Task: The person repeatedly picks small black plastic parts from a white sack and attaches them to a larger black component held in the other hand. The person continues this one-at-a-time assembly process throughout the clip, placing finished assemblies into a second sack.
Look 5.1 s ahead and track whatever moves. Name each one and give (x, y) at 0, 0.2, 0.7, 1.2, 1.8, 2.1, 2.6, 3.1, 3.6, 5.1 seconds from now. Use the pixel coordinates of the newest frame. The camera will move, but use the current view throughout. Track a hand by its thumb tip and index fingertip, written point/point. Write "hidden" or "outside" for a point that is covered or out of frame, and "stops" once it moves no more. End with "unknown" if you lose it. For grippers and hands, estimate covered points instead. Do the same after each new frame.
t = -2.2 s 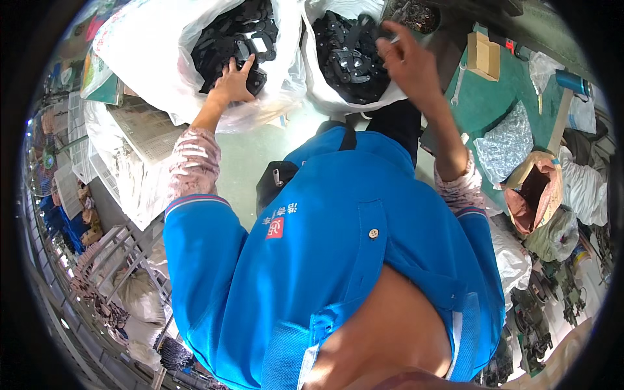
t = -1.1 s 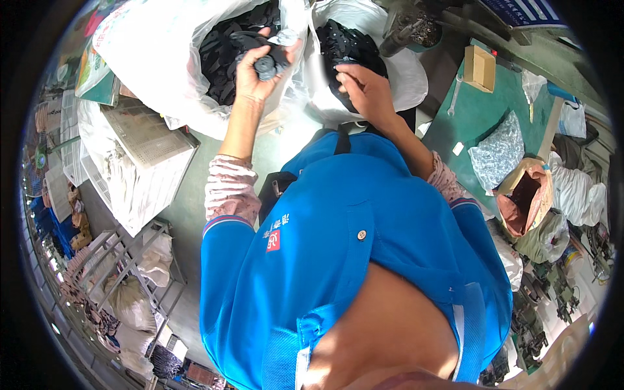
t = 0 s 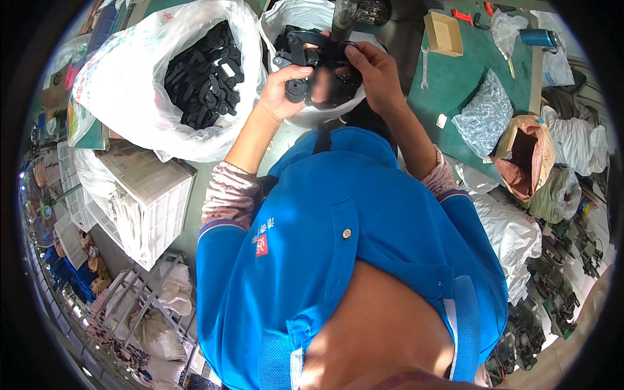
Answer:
handful of black plastic parts: (296, 68) (282, 60) (293, 64) (314, 63) (314, 66) (302, 65) (305, 57) (304, 58) (291, 78) hidden
black plastic hinge arm: (349, 51) (350, 48) (365, 21) (356, 19) (356, 19) hidden hidden hidden hidden hidden
black plastic hinge arm: hidden hidden hidden hidden (357, 76) (359, 62) (359, 17) hidden hidden hidden
black plastic hinge arm: hidden hidden hidden hidden hidden hidden hidden (368, 61) (375, 45) hidden
left hand: (304, 70)/(322, 40) (296, 52)/(307, 33) (294, 48)/(301, 39) (301, 53)/(319, 38) (316, 62)/(306, 42) (312, 59)/(306, 46) (305, 58)/(312, 33) (317, 58)/(310, 41) (312, 77)/(310, 53) (234, 74)/(195, 89)
right hand: (348, 51)/(338, 47) (353, 48)/(345, 42) outside (351, 55)/(346, 40) (359, 67)/(350, 56) (357, 53)/(353, 43) outside/(348, 2) (366, 54)/(358, 47) (374, 39)/(370, 25) (354, 98)/(347, 96)

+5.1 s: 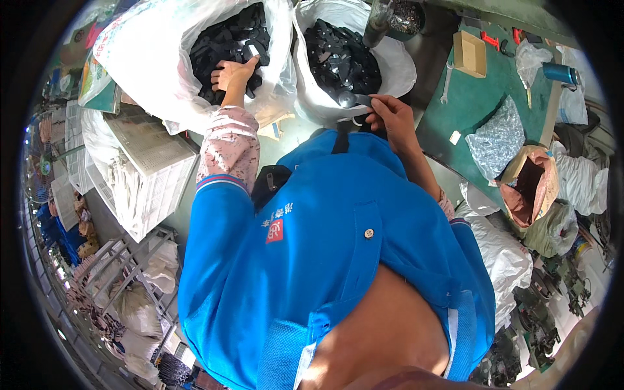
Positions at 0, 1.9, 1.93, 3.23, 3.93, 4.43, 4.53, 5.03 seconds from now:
handful of black plastic parts: hidden (334, 65) (334, 65) (323, 76) (329, 86) (339, 67) (327, 66) (330, 55)
black plastic hinge arm: (355, 99) (374, 65) (374, 65) hidden hidden hidden hidden hidden
black plastic hinge arm: hidden hidden hidden hidden (372, 62) (386, 56) (401, 35) (387, 19)
left hand: (258, 59)/(216, 68) (333, 53)/(337, 45) (334, 54)/(338, 45) (334, 48)/(342, 57) (340, 55)/(354, 62) (360, 63)/(360, 64) (348, 51)/(352, 56) (340, 44)/(344, 37)
right hand: (375, 102)/(368, 98) (377, 58)/(366, 53) (378, 58)/(368, 52) (377, 81)/(368, 70) (379, 72)/(374, 59) (388, 49)/(382, 37) (403, 28)/(395, 19) (385, 28)/(379, 24)

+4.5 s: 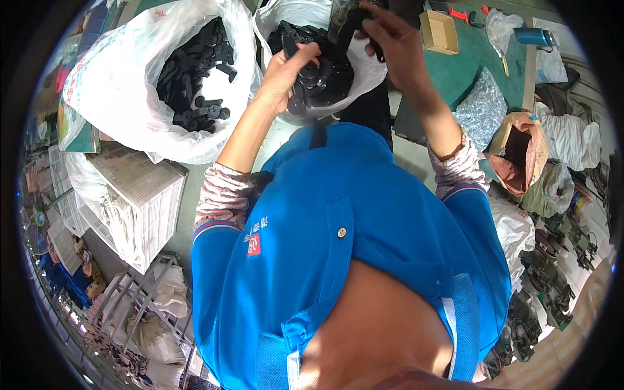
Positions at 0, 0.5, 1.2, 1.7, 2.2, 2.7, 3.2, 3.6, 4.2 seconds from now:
handful of black plastic parts: (294, 70) (295, 58) (304, 94) (308, 97) (305, 58) (323, 63) (296, 61) (307, 31) hidden
black plastic hinge arm: (365, 25) (348, 12) hidden hidden hidden hidden hidden hidden hidden
black plastic hinge arm: hidden hidden (363, 73) (336, 36) (339, 12) (317, 6) hidden hidden hidden
black plastic hinge arm: hidden hidden hidden hidden hidden hidden (347, 58) (346, 35) (364, 9)
left hand: (313, 51)/(318, 55) (304, 45)/(307, 36) (306, 53)/(307, 59) (306, 53)/(315, 60) (286, 32)/(290, 26) (322, 64)/(323, 59) (307, 68)/(310, 58) (328, 32)/(326, 32) outside
right hand: (366, 19)/(357, 10) (347, 20)/(341, 17) (370, 76)/(369, 65) (346, 48)/(340, 25) (347, 9)/(341, 7) (343, 57)/(342, 49) (367, 61)/(362, 56) (361, 51)/(360, 48) (372, 20)/(368, 21)

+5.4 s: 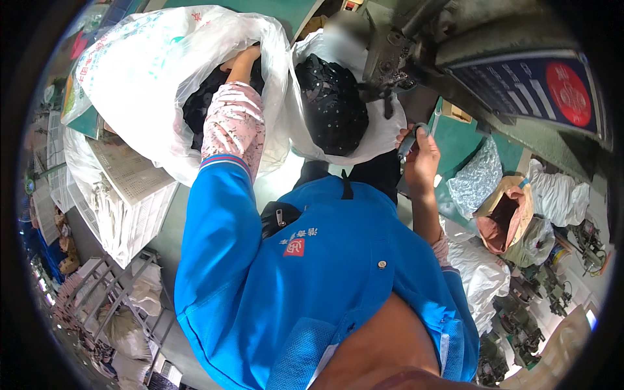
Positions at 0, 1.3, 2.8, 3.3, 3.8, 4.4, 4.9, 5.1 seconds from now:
handful of black plastic parts: hidden (318, 113) (327, 149) (317, 143) (327, 116) (336, 119) (339, 130) (332, 125)
black plastic hinge arm: (411, 139) (347, 146) hidden hidden hidden hidden hidden hidden
black plastic hinge arm: hidden hidden (366, 131) (394, 112) (382, 75) (355, 62) hidden hidden
black plastic hinge arm: hidden hidden hidden hidden hidden (401, 134) (393, 109) (390, 100)
left hand: (258, 54)/(238, 42) (313, 107)/(328, 103) (335, 158)/(342, 142) (332, 141)/(335, 130) (326, 104)/(332, 92) (329, 94)/(337, 107) (337, 101)/(352, 114) (327, 97)/(344, 107)
right hand: (423, 129)/(410, 126) (348, 159)/(339, 153) (372, 123)/(361, 108) (399, 112)/(394, 99) (385, 102)/(381, 83) (391, 144)/(389, 136) (365, 159)/(351, 158) (367, 150)/(357, 142)

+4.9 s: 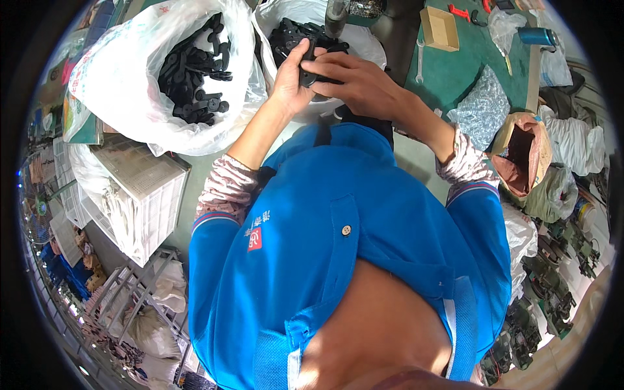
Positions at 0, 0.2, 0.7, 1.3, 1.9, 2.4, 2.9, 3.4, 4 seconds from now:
handful of black plastic parts: (309, 68) (302, 66) (304, 61) (304, 54) (297, 75) (292, 46) (311, 50) hidden hidden
black plastic hinge arm: (356, 34) (351, 26) (337, 9) (311, 5) hidden hidden hidden hidden hidden
black plastic hinge arm: hidden hidden hidden (364, 57) (350, 45) (343, 3) hidden hidden hidden
black plastic hinge arm: hidden hidden hidden hidden hidden hidden (343, 53) (354, 31) (344, 4)
left hand: (299, 42)/(319, 51) (291, 41)/(311, 47) (299, 44)/(310, 39) (303, 44)/(314, 40) (298, 52)/(317, 48) (275, 30)/(301, 22) (290, 30)/(306, 25) (308, 53)/(301, 40) (218, 81)/(200, 52)
right hand: (341, 90)/(321, 87) (336, 75)/(316, 63) outside (363, 61)/(368, 50) (349, 39)/(343, 26) outside (341, 58)/(335, 45) (353, 26)/(347, 15) (358, 17)/(352, 16)

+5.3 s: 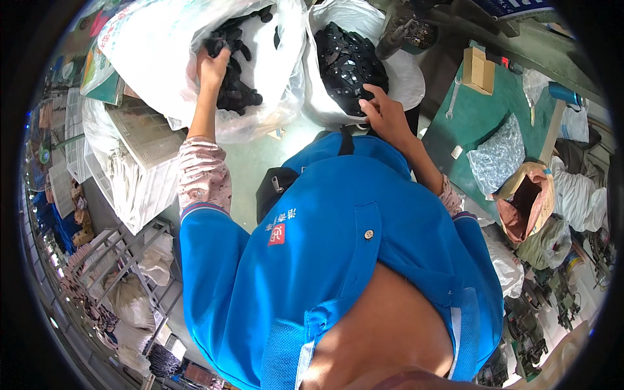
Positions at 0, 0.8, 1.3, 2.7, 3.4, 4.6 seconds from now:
handful of black plastic parts: (218, 47) (295, 60) (310, 59) (343, 94) (350, 106) (326, 68)
black plastic hinge arm: (367, 96) (374, 101) (379, 106) hidden hidden hidden
left hand: (229, 51)/(221, 44) (282, 54)/(289, 43) (316, 56)/(319, 45) (349, 90)/(349, 79) (347, 107)/(351, 102) (333, 49)/(336, 48)
right hand: (362, 104)/(365, 87) (339, 75)/(336, 60) (378, 92)/(370, 90) (413, 45)/(407, 32) (369, 93)/(363, 75) (408, 45)/(403, 36)

